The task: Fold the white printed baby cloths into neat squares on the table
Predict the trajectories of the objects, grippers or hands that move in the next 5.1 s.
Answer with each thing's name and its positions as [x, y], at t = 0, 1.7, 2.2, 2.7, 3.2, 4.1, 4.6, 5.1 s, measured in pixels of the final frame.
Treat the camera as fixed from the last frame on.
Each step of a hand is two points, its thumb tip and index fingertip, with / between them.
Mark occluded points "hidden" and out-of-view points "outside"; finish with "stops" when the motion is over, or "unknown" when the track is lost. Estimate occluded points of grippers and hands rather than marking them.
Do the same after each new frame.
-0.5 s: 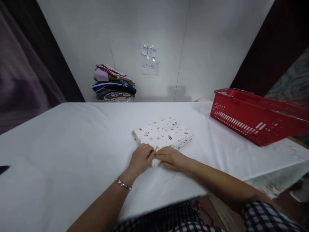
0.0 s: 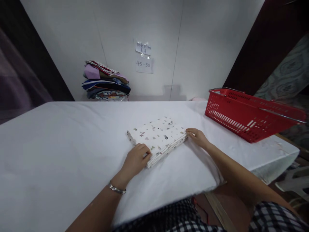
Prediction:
folded white printed baby cloth: [157, 138] [157, 137] [163, 138] [164, 142] [164, 143] [165, 141] [165, 142] [156, 132]
left hand: [150, 153]/[149, 156] [156, 167]/[150, 162] [154, 158]/[149, 162] [157, 140]/[151, 133] [155, 137]/[147, 131] [139, 131]/[130, 129] [142, 131]/[137, 131] unknown

